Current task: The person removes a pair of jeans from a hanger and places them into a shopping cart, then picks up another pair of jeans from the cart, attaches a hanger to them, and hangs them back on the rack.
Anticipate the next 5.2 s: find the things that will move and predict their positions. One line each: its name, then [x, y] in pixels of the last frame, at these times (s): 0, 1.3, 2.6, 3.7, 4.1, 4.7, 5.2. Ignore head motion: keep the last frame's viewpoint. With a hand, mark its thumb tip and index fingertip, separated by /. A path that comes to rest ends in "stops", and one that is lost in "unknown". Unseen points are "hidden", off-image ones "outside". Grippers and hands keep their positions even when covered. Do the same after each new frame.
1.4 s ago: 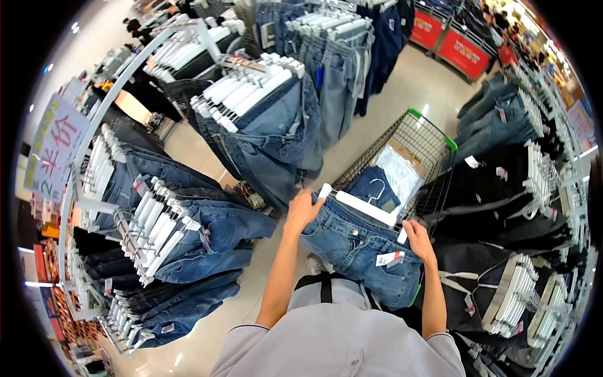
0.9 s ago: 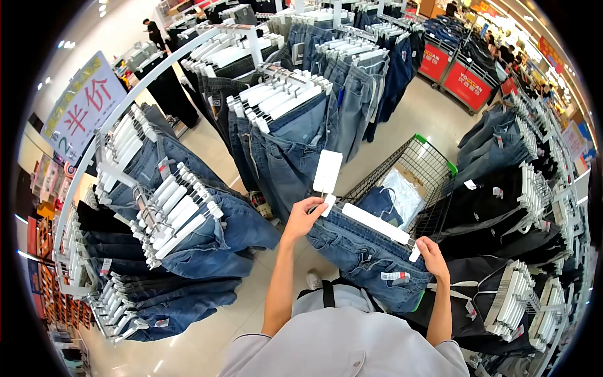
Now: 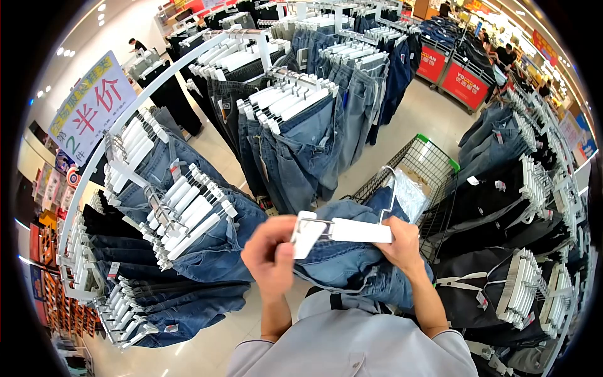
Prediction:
faded blue jeans: [358, 264] [334, 173] [318, 160] stops
white clip hanger: [356, 231] [452, 82] [324, 106] [312, 113] stops
shopping cart with green trim: [416, 187] [416, 187] [416, 187] [416, 187] [417, 200] [420, 226] [409, 251]
left hand: [291, 243]/[291, 220] [308, 210]/[305, 198] [305, 205]/[296, 205] [322, 228]/[313, 229] [367, 203]/[356, 197] [355, 253]/[350, 248] [336, 290]/[331, 284]
right hand: [373, 232]/[384, 223] [434, 103]/[437, 117] [338, 104]/[336, 96] [379, 184]/[384, 179] [419, 263]/[419, 270] [413, 294]/[415, 297] [401, 325]/[401, 329]

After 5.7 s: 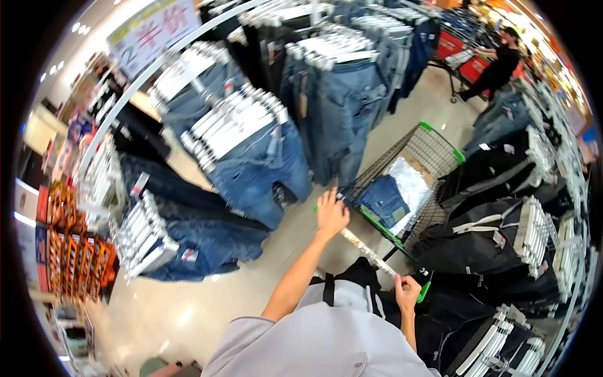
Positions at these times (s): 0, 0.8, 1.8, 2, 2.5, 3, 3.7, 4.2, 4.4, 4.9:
dark blue jeans with tags: [384, 200] [384, 200] [359, 220] [381, 226] [387, 233] [385, 199] [416, 170] [449, 162] [443, 176] [328, 310]
shopping cart with green trim: [400, 193] [385, 210] [372, 209] [374, 217] [382, 195] stops
left hand: [346, 207]/[341, 205] [318, 240]/[315, 239] [302, 247]/[299, 245] [313, 241]/[307, 234] [369, 245]/[372, 234] [334, 175]/[320, 176] [337, 89]/[342, 108] [402, 2]/[415, 22] [396, 11]/[411, 33] [226, 242]/[224, 235]
right hand: [397, 274]/[400, 280] [397, 236]/[396, 238] [366, 223]/[370, 228] [368, 213]/[377, 220] [384, 229]/[389, 237] [430, 206]/[445, 201] [530, 177]/[531, 175] unknown

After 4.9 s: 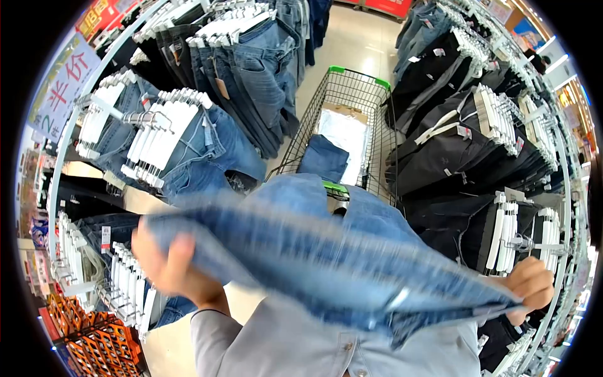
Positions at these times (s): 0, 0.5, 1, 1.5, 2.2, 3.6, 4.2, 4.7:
dark blue jeans with tags: [330, 254] [324, 218] [316, 215] [307, 208] [304, 203] [312, 183] [309, 198] [314, 205]
white clip hanger: hidden hidden hidden [169, 142] [233, 136] [347, 210] [364, 200] [368, 197]
left hand: [186, 228]/[182, 224] [276, 176]/[266, 186] [264, 185]/[259, 181] [303, 196]/[300, 194] [300, 192]/[293, 184] [296, 205]/[302, 202] [283, 158]/[274, 161] [273, 168]/[266, 173]
right hand: [506, 311]/[518, 300] [378, 192]/[383, 193] [367, 190]/[370, 186] [188, 128]/[180, 112] [250, 145]/[260, 136] [295, 200]/[298, 186] [342, 171]/[340, 179] [343, 162]/[342, 169]

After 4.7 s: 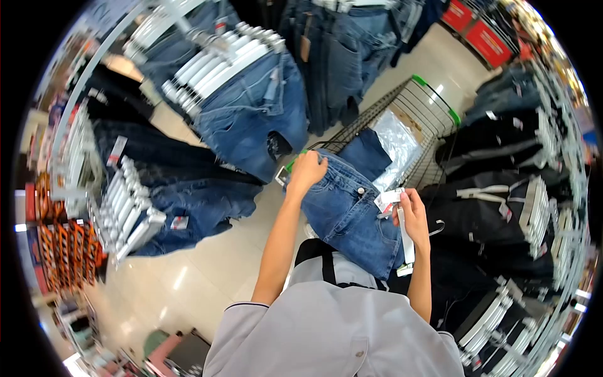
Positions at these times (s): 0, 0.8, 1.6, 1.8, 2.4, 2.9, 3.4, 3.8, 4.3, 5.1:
dark blue jeans with tags: [351, 215] [343, 230] [344, 232] [343, 232] [341, 231] [341, 230] [342, 229] [342, 229] [345, 228] [352, 221]
white clip hanger: [406, 236] [362, 182] [355, 183] [354, 181] [355, 180] [355, 177] [357, 177] [355, 179] [357, 181] [351, 173]
left hand: [326, 157]/[316, 157] [313, 173]/[313, 167] [312, 173]/[312, 167] [312, 171]/[312, 166] [312, 171]/[312, 164] [312, 170]/[312, 163] [312, 169]/[313, 163] [310, 167]/[312, 161] [313, 167]/[314, 162] [314, 162]/[313, 157]
right hand: [401, 191]/[396, 195] [336, 156]/[342, 159] [324, 164]/[333, 161] [323, 162]/[331, 160] [324, 159]/[333, 160] [325, 159]/[334, 158] [323, 160]/[330, 156] [317, 166]/[326, 161] [323, 164]/[331, 160] [387, 160]/[389, 160]

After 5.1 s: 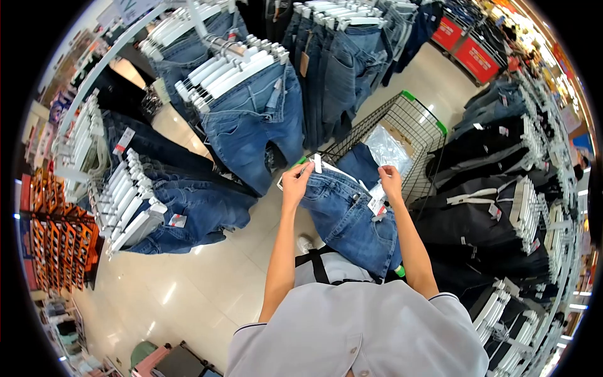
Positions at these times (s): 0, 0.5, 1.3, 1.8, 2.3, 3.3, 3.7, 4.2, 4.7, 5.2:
dark blue jeans with tags: [349, 217] [346, 217] [352, 215] [360, 225] [362, 224] [365, 215] stops
white clip hanger: [346, 176] [339, 172] [349, 168] [355, 176] [364, 174] [366, 170] [365, 170] [361, 169] stops
left hand: [313, 163]/[311, 159] [311, 164]/[310, 161] [311, 163]/[310, 159] [377, 196]/[376, 191] [405, 194]/[400, 187] [408, 190]/[400, 187] [408, 189]/[402, 187] [407, 187]/[402, 187] [407, 187]/[402, 186] [405, 192]/[402, 190]
right hand: [379, 165]/[381, 166] [363, 175]/[362, 182] [385, 182]/[385, 178] [387, 203]/[387, 193] [397, 200]/[397, 188] [397, 207]/[396, 205] [397, 205]/[397, 205] [398, 203]/[398, 206] [403, 208]/[403, 206] [406, 203]/[405, 202]

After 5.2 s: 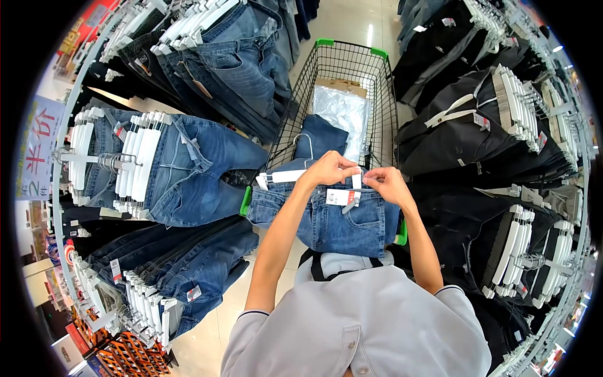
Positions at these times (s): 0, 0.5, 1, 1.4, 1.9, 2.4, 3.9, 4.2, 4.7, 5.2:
dark blue jeans with tags: [330, 220] [312, 221] [294, 230] [291, 268] [260, 328] [419, 253] [179, 237] [180, 221] [166, 228] [164, 220]
white clip hanger: [301, 175] [298, 176] [293, 185] [287, 214] [308, 342] hidden [146, 168] [138, 170] [136, 173] [145, 175]
left hand: [359, 169]/[357, 166] [362, 182]/[356, 175] [358, 210]/[354, 201] [262, 255]/[256, 252] [245, 263]/[244, 253] [337, 233]/[340, 227] [230, 287]/[224, 280] [238, 267]/[237, 263] [239, 260]/[243, 256] [290, 305]/[291, 302]
right hand: [366, 179]/[366, 176] [348, 156]/[349, 147] [311, 185]/[317, 180] [307, 217]/[317, 213] [319, 335]/[316, 322] [436, 280]/[420, 271] [158, 172]/[167, 164] [144, 173]/[152, 161] [143, 173]/[145, 154] [151, 172]/[152, 151]

